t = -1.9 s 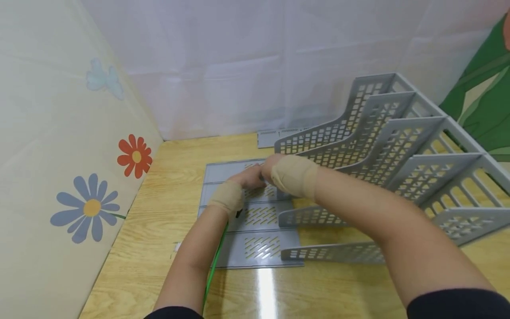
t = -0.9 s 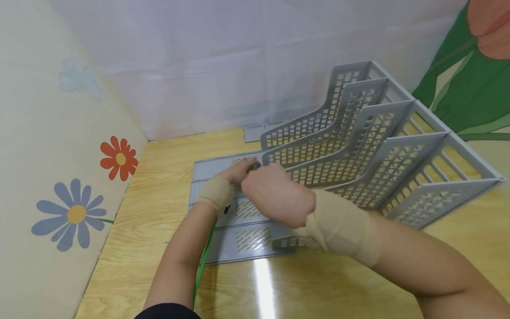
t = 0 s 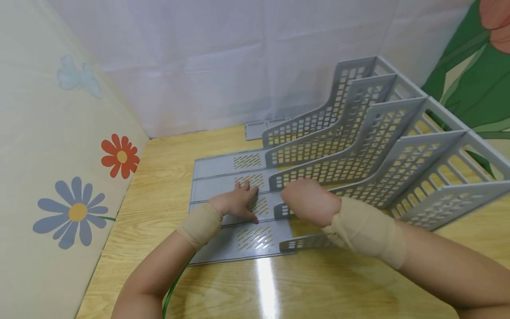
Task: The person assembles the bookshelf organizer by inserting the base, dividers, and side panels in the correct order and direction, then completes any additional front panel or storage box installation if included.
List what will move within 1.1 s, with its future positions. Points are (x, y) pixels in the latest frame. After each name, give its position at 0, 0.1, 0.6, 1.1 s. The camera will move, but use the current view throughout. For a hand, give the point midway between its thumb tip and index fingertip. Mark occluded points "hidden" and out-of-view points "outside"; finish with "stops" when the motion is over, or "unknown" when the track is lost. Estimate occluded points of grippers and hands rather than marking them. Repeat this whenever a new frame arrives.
left hand: (269, 203) (269, 203) (269, 205) (273, 252)
right hand: (309, 201) (308, 203) (305, 212) (318, 239)

